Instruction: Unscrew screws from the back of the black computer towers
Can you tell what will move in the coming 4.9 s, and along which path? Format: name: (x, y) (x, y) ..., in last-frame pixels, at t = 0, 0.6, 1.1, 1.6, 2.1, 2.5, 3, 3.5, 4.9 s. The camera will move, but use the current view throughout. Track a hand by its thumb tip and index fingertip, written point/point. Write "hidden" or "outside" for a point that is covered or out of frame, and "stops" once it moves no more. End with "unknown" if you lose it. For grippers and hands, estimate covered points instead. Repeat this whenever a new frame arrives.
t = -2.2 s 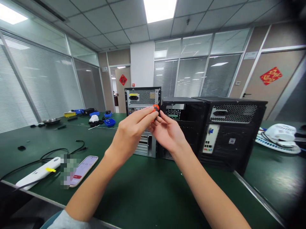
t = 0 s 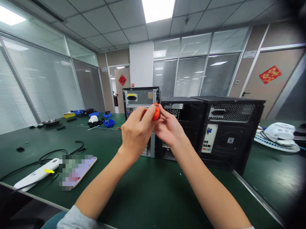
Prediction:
orange and black screwdriver: (156, 111) (155, 111) (157, 111) (157, 111) (157, 110) (157, 107) (158, 112) (155, 116) (179, 171)
left hand: (160, 117)/(156, 108) (151, 117)/(156, 108) (152, 117)/(160, 108) (153, 116)/(160, 107) (152, 116)/(162, 108) (153, 117)/(163, 109) (155, 119)/(162, 109) (157, 131)/(161, 114) (177, 178)/(178, 177)
right hand: (156, 104)/(157, 107) (155, 108)/(156, 108) (155, 107)/(159, 108) (155, 107)/(159, 107) (156, 107)/(158, 106) (155, 107)/(156, 102) (157, 108)/(160, 107) (156, 109)/(154, 111) (182, 178)/(178, 171)

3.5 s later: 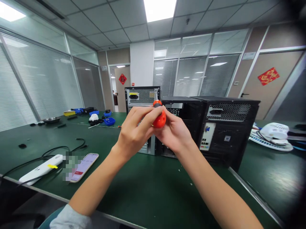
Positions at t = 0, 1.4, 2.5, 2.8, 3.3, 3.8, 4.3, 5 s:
orange and black screwdriver: (159, 113) (178, 166) (181, 167) (178, 169) (177, 169) (177, 169) (174, 176) (165, 177)
left hand: (160, 125)/(165, 110) (176, 173)/(177, 172) (157, 146)/(156, 147) (152, 144)/(151, 146) (153, 145)/(152, 147) (154, 147)/(154, 147) (155, 146)/(155, 148) (150, 154)/(150, 147)
right hand: (159, 106)/(157, 108) (181, 172)/(177, 166) (185, 177)/(181, 165) (183, 178)/(178, 166) (182, 178)/(178, 166) (182, 178)/(178, 166) (173, 179)/(172, 177) (163, 173)/(162, 177)

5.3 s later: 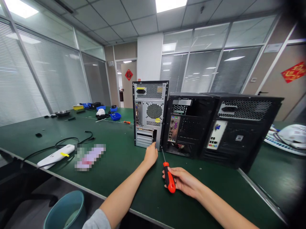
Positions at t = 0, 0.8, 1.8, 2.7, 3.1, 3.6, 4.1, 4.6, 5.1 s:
orange and black screwdriver: (167, 171) (165, 170) (159, 168) stops
left hand: (156, 149)/(157, 143) (154, 149)/(156, 142) (160, 151)/(163, 153) (160, 153)/(164, 153) (160, 153)/(163, 153) (163, 158)/(163, 161) (162, 161)/(164, 164) stops
right hand: (166, 168)/(165, 173) (164, 167)/(163, 171) (160, 165)/(157, 165) (161, 162)/(158, 166) (157, 170)/(164, 173) (158, 171)/(162, 173) (159, 172)/(162, 173) (160, 173)/(160, 172) (160, 175)/(159, 172)

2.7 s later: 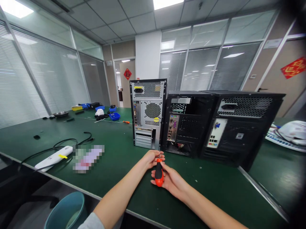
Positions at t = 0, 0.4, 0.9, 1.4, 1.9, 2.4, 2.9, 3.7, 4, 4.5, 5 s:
left hand: (159, 153)/(163, 153) (159, 153)/(163, 153) (162, 158)/(162, 161) (161, 161)/(163, 164) (162, 161)/(163, 164) (163, 162)/(164, 164) (159, 157)/(164, 162) (158, 161)/(163, 161) (158, 159)/(162, 161) (159, 158)/(162, 160) (161, 158)/(162, 160)
right hand: (160, 162)/(157, 167) (156, 171)/(163, 174) (157, 172)/(161, 173) (158, 173)/(161, 173) (158, 174)/(158, 173) (159, 176)/(158, 173) (159, 175)/(159, 171) (159, 173)/(160, 171) (159, 173)/(161, 174) (160, 172)/(156, 175) (160, 171)/(154, 179)

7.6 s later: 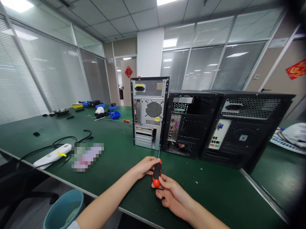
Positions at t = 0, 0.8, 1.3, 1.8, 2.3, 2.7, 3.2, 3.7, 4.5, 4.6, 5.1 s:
left hand: (162, 159)/(162, 164) (160, 160)/(163, 163) (159, 164)/(162, 163) (160, 163)/(162, 163) (162, 164)/(162, 163) (163, 163)/(162, 163) (164, 163)/(162, 164) (165, 163)/(161, 164) (164, 160)/(162, 164) stops
right hand: (157, 177)/(156, 177) (158, 175)/(155, 175) (160, 176)/(157, 175) (155, 176)/(161, 178) (155, 182)/(162, 176) (154, 183)/(162, 175) (153, 182)/(163, 177) (153, 181)/(164, 178) (155, 178)/(162, 179) (154, 177)/(162, 179) (156, 175)/(162, 178)

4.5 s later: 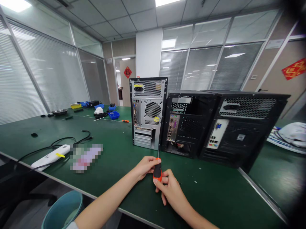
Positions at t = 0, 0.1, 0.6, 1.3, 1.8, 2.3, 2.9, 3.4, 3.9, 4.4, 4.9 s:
left hand: (163, 160)/(161, 164) (162, 159)/(161, 164) (162, 159)/(161, 165) (158, 157)/(162, 165) (156, 159)/(164, 165) (157, 160)/(164, 165) (156, 160)/(162, 165) (158, 159)/(161, 165) (158, 157)/(160, 164) (160, 158)/(160, 164) (163, 159)/(156, 165)
right hand: (154, 178)/(161, 179) (154, 177)/(161, 179) (155, 175)/(161, 177) (156, 175)/(159, 176) (158, 175)/(157, 175) (158, 176)/(156, 176) (159, 176)/(155, 177) (159, 173)/(161, 177) (159, 173)/(162, 175) (157, 174)/(162, 175) (155, 175)/(163, 175)

